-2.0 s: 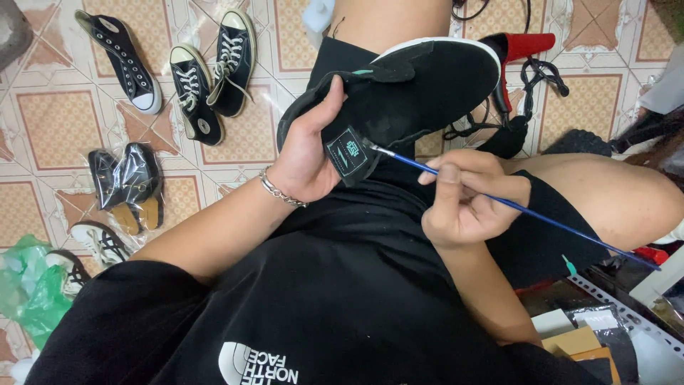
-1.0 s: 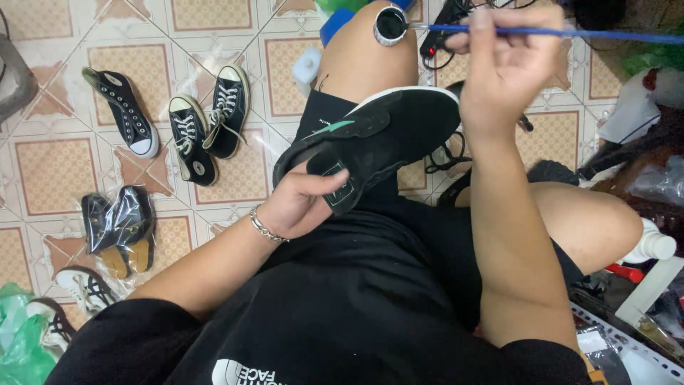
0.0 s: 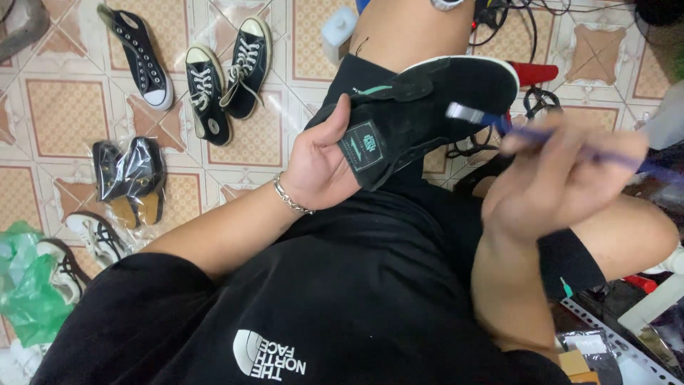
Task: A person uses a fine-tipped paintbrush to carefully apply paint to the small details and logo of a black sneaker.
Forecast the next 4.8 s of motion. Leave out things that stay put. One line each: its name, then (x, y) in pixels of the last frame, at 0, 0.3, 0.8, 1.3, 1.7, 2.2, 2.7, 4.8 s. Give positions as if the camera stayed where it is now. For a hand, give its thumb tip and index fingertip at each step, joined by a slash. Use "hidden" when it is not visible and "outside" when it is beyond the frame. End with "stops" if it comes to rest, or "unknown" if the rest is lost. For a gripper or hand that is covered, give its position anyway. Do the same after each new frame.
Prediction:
blue fine-tipped paintbrush: (582, 150) (530, 228) (517, 242) (504, 288) (483, 284) (484, 292) (482, 286) outside
right hand: (573, 126)/(586, 135) (500, 201)/(518, 213) (465, 209)/(494, 221) (442, 242)/(482, 251) (424, 241)/(464, 253) (427, 246)/(464, 258) (436, 251)/(472, 263) outside

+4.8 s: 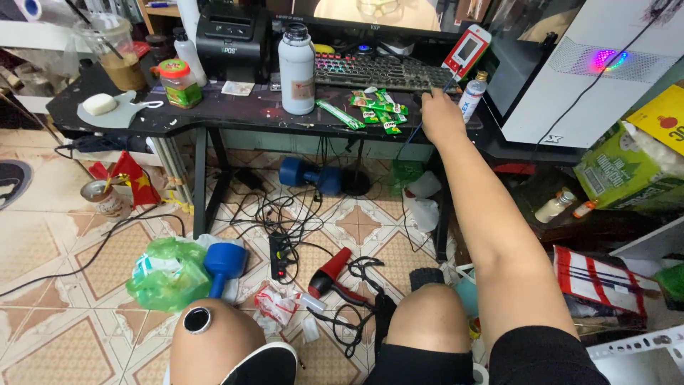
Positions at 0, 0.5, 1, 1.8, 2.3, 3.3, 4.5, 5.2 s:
black suede sneaker with teal logo: hidden hidden hidden (232, 364) (235, 362) (222, 354) (229, 347) (232, 342)
blue fine-tipped paintbrush: (449, 83) (450, 83) (460, 130) (281, 212) (270, 213) (338, 352) outside (340, 341)
right hand: (423, 109)/(427, 98) (424, 107)/(427, 97) (437, 112)/(444, 85) (237, 239)/(245, 230) (229, 242)/(237, 236) (306, 366)/(321, 351) outside (297, 344)/(316, 346)

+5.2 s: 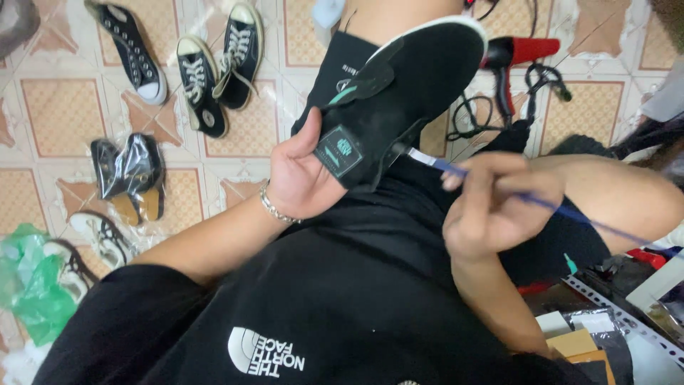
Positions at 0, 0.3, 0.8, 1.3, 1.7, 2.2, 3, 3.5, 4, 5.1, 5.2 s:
black suede sneaker with teal logo: (392, 96) (386, 107) (380, 112) (382, 107) (388, 97) (389, 96) (390, 98) (386, 104) (378, 112) (389, 101) (389, 101)
blue fine-tipped paintbrush: (540, 201) (610, 51) outside (571, 61) (510, 202) (499, 199) (510, 210) (539, 157) outside (534, 160) (511, 187)
right hand: (476, 161)/(499, 180) (521, 14)/(557, 17) outside (539, 37)/(558, 43) (435, 180)/(467, 186) (419, 171)/(439, 181) (429, 169)/(441, 177) (485, 126)/(518, 137) outside (478, 143)/(505, 149) (453, 166)/(480, 177)

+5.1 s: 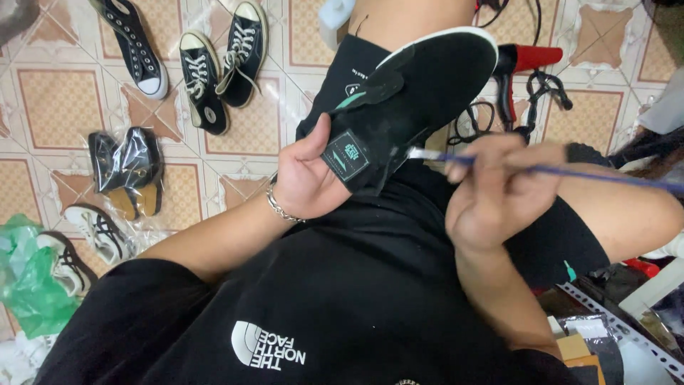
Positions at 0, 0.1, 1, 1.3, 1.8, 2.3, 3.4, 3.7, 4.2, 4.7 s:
black suede sneaker with teal logo: (401, 105) (401, 104) (402, 101) (402, 102) (399, 102) (396, 106) (390, 115) (389, 116) (396, 108) (398, 108)
blue fine-tipped paintbrush: (545, 169) (521, 195) (510, 219) (508, 225) (512, 228) (572, 125) outside outside (543, 168) (513, 191)
left hand: (326, 117)/(376, 121) (325, 115)/(375, 118) (320, 114)/(368, 110) (320, 114)/(368, 111) (317, 113)/(365, 109) (321, 117)/(371, 116) (323, 126)/(368, 120) (321, 126)/(368, 122) (323, 123)/(370, 126) (323, 125)/(367, 119)
right hand: (489, 150)/(517, 157) (463, 172)/(490, 184) (435, 183)/(451, 201) (426, 190)/(448, 213) (429, 187)/(449, 212) (520, 94)/(563, 101) outside outside (495, 137)/(524, 152) (443, 151)/(455, 172)

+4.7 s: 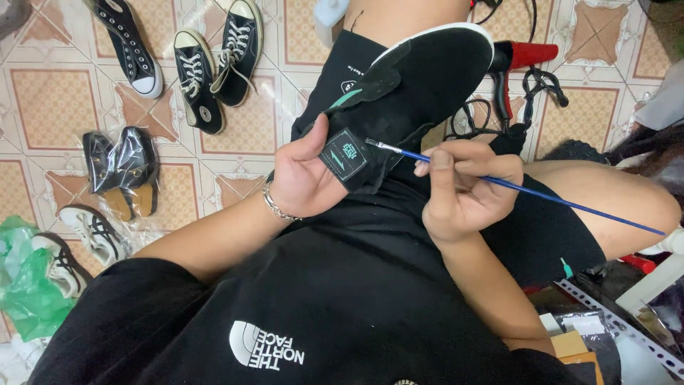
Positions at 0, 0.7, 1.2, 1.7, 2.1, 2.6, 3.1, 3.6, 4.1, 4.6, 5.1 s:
black suede sneaker with teal logo: (398, 103) (396, 101) (397, 101) (398, 102) (397, 102) (398, 99) (386, 110) (381, 111) (381, 102) (391, 94) (393, 92)
blue fine-tipped paintbrush: (515, 186) (508, 191) (508, 194) (508, 199) (508, 203) (517, 207) (608, 115) outside outside (504, 188) (503, 199)
left hand: (321, 121)/(366, 115) (320, 118)/(366, 111) (322, 119)/(368, 113) (323, 120)/(367, 115) (322, 119)/(369, 112) (321, 119)/(367, 111) (323, 123)/(369, 120) (321, 123)/(362, 120) (313, 111)/(364, 114) (307, 105)/(358, 102) (305, 105)/(360, 102)
right hand: (443, 146)/(455, 168) (431, 155)/(456, 165) (431, 150)/(440, 167) (426, 154)/(443, 173) (428, 154)/(442, 178) (434, 159)/(450, 184) (525, 68)/(558, 78) outside outside (439, 156)/(464, 180) (429, 164)/(448, 183)

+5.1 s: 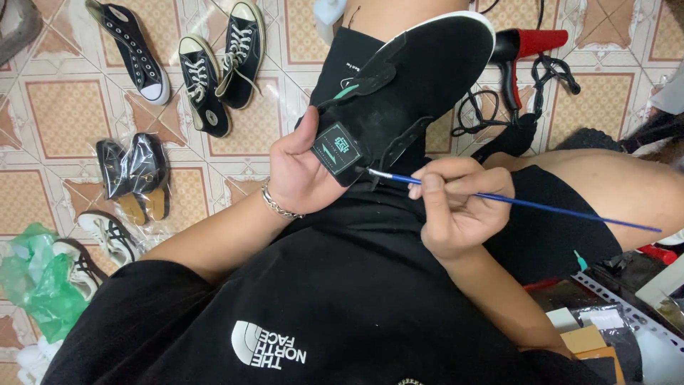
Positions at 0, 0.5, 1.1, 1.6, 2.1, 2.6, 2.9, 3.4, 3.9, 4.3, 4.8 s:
blue fine-tipped paintbrush: (509, 200) (516, 210) (513, 221) (617, 81) outside outside (541, 167) (527, 202) (517, 210) (516, 216) (513, 225)
left hand: (308, 109)/(362, 104) (309, 108)/(364, 104) (308, 107)/(362, 103) (324, 117)/(369, 116) (330, 124)/(366, 121) (320, 115)/(367, 119) (320, 106)/(370, 112) (315, 106)/(364, 108) stops
right hand: (433, 165)/(451, 185) (442, 163)/(452, 184) (435, 172)/(452, 199) (554, 43)/(586, 49) outside outside (487, 137)/(514, 154) (445, 158)/(459, 178) (437, 168)/(457, 196) (440, 169)/(459, 198) (431, 175)/(451, 204)

